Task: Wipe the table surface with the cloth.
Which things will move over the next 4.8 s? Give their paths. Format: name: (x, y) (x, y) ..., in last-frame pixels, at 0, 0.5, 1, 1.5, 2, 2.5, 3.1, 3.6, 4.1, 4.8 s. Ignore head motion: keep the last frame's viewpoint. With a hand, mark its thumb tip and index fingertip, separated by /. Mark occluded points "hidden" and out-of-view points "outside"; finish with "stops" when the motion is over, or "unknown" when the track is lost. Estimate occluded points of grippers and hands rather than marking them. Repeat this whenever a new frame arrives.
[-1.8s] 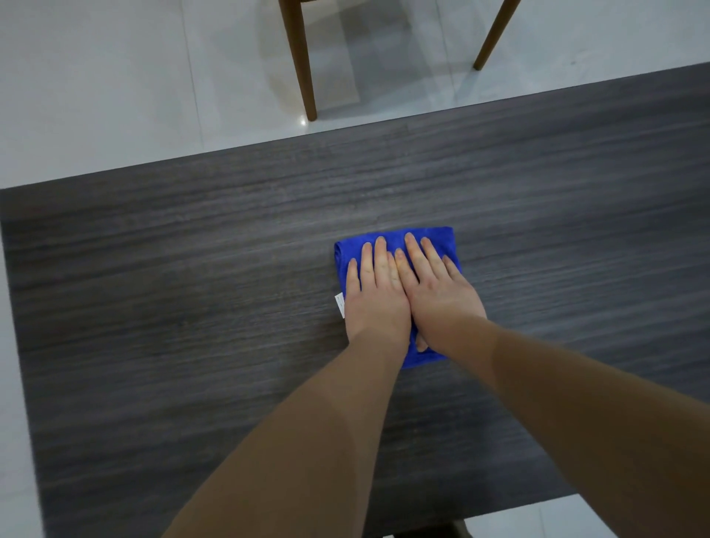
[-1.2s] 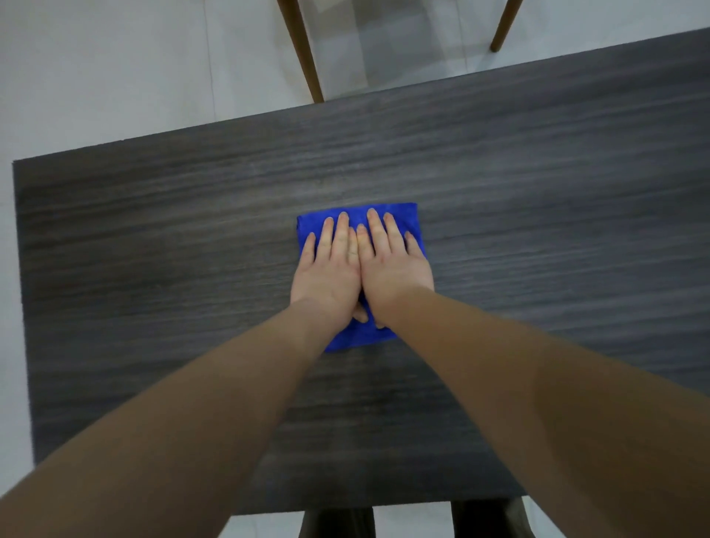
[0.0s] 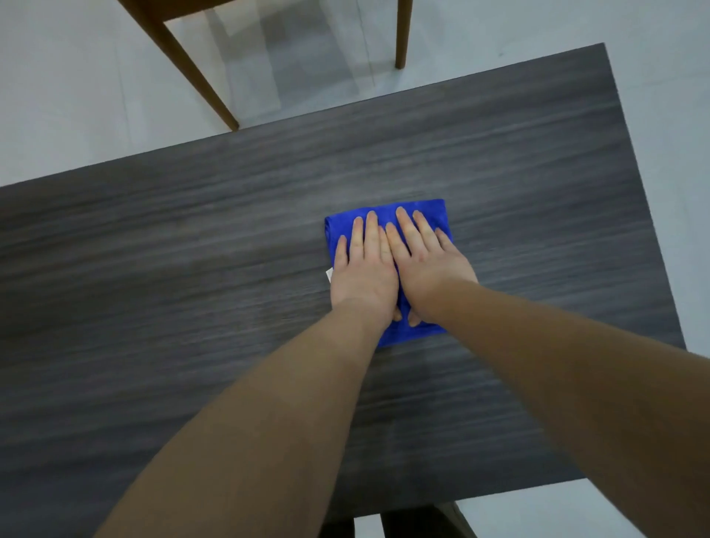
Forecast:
blue folded cloth: (392, 273) (392, 271) (392, 273) (441, 264) (537, 250) (605, 231) (628, 197) (615, 182) (557, 195) (428, 227)
left hand: (397, 309)/(378, 219) (396, 299)/(377, 218) (395, 307)/(379, 219) (449, 301)/(430, 212) (538, 287)/(523, 197) (616, 271)/(591, 180) (627, 239)/(611, 138) (608, 225)/(597, 123) (556, 236)/(545, 136) (430, 265)/(416, 169)
right hand: (409, 320)/(394, 218) (407, 316)/(392, 217) (406, 313)/(394, 217) (461, 309)/(445, 209) (551, 299)/(543, 193) (620, 281)/(613, 172) (647, 246)/(635, 133) (624, 235)/(622, 119) (565, 243)/(564, 134) (437, 273)/(431, 168)

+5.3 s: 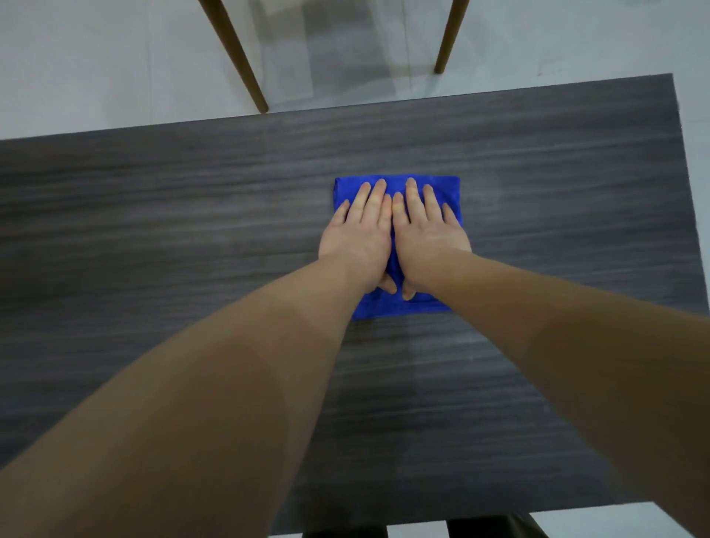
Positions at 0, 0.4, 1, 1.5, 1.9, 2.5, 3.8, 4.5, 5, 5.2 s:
blue folded cloth: (396, 245) (338, 249) (269, 248) (266, 246) (266, 245) (258, 248) (149, 264) (49, 277) outside outside
left hand: (396, 286)/(386, 186) (339, 289)/(325, 190) (272, 283)/(252, 190) (272, 276)/(254, 189) (266, 260)/(252, 187) (260, 282)/(242, 190) (161, 294)/(136, 205) (66, 309)/(37, 217) outside outside
right hand: (403, 295)/(402, 188) (345, 299)/(339, 192) (282, 296)/(267, 191) (264, 282)/(268, 189) (252, 262)/(266, 185) (266, 297)/(257, 194) (143, 302)/(141, 205) (42, 314)/(41, 219) outside outside

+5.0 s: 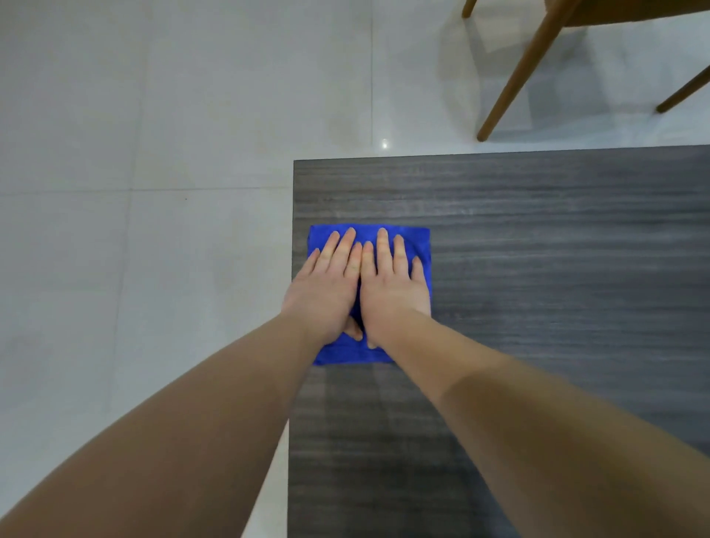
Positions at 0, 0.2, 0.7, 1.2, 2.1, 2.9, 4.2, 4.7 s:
blue folded cloth: (367, 293) (344, 288) (331, 242) (367, 242) (574, 236) (676, 238) outside outside
left hand: (365, 321)/(357, 236) (338, 311)/(335, 231) (324, 283)/(322, 188) (364, 281)/(356, 185) (566, 275)/(559, 180) (666, 271)/(673, 179) outside outside
right hand: (357, 329)/(372, 236) (335, 321)/(348, 233) (329, 284)/(336, 187) (374, 288)/(371, 184) (579, 286)/(586, 176) (686, 281)/(699, 175) outside outside

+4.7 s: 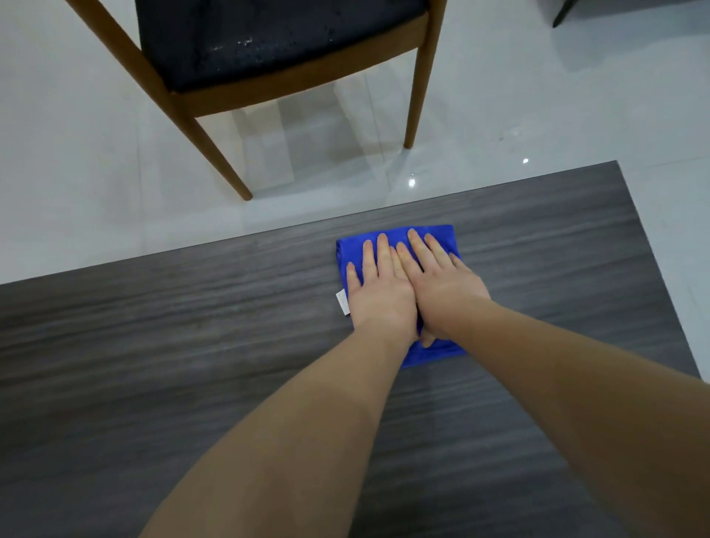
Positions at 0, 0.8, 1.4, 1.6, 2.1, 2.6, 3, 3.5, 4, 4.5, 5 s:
blue folded cloth: (404, 295) (405, 297) (406, 299) (431, 294) (567, 261) (617, 229) (600, 216) (501, 232) (400, 252) stops
left hand: (415, 331)/(388, 242) (417, 330)/(390, 239) (417, 320)/(393, 240) (448, 318)/(417, 237) (580, 305)/(548, 207) (625, 266)/(601, 171) (602, 255)/(583, 161) (503, 270)/(484, 175) (409, 293)/(384, 196) stops
right hand: (420, 342)/(403, 237) (419, 334)/(403, 236) (416, 324)/(408, 236) (448, 317)/(432, 230) (585, 307)/(570, 202) (638, 276)/(617, 168) (607, 269)/(590, 163) (512, 278)/(498, 174) (413, 294)/(400, 193) stops

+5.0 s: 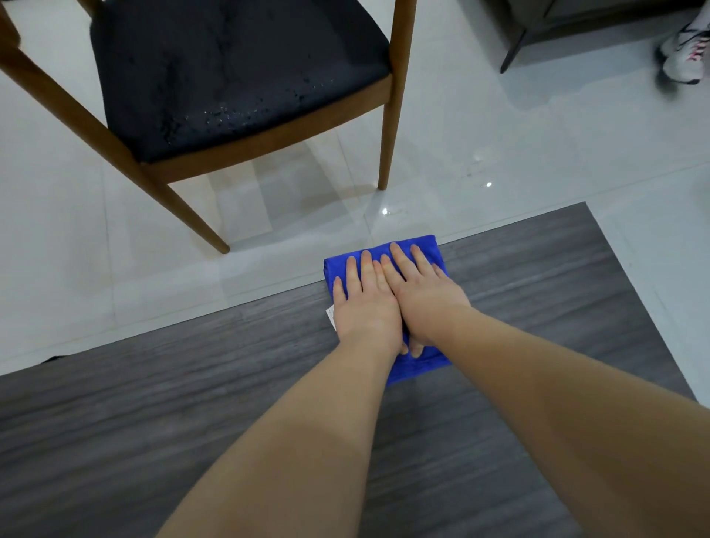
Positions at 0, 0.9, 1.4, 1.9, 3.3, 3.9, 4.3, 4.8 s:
blue folded cloth: (392, 311) (394, 310) (395, 311) (334, 330) (123, 395) (123, 396) (120, 394) (145, 388)
left hand: (404, 351)/(370, 255) (404, 346)/(371, 253) (404, 348)/(368, 255) (342, 368)/(308, 272) (116, 423)/(101, 332) (116, 435)/(103, 332) (118, 429)/(101, 333) (135, 415)/(106, 333)
right hand: (412, 350)/(387, 249) (409, 346)/(386, 247) (408, 361)/(385, 252) (341, 385)/(318, 272) (125, 436)/(116, 330) (118, 441)/(115, 329) (131, 442)/(120, 327) (162, 434)/(148, 327)

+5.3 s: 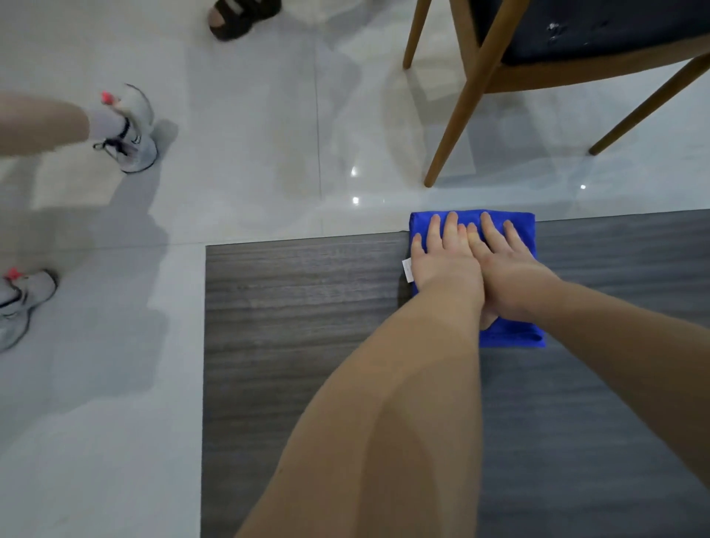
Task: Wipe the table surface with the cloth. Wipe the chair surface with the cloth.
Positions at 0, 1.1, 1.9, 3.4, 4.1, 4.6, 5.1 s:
blue folded cloth: (476, 277) (264, 294) (251, 366) (244, 278) (235, 269) (249, 144) outside
left hand: (459, 311)/(460, 218) (252, 340)/(239, 238) (241, 406)/(225, 307) (224, 289)/(275, 224) (255, 223)/(263, 221) (262, 99)/(262, 103) outside
right hand: (470, 333)/(463, 226) (276, 339)/(256, 235) (251, 403)/(238, 306) (232, 312)/(277, 218) (285, 220)/(307, 209) (298, 136)/(310, 142) outside

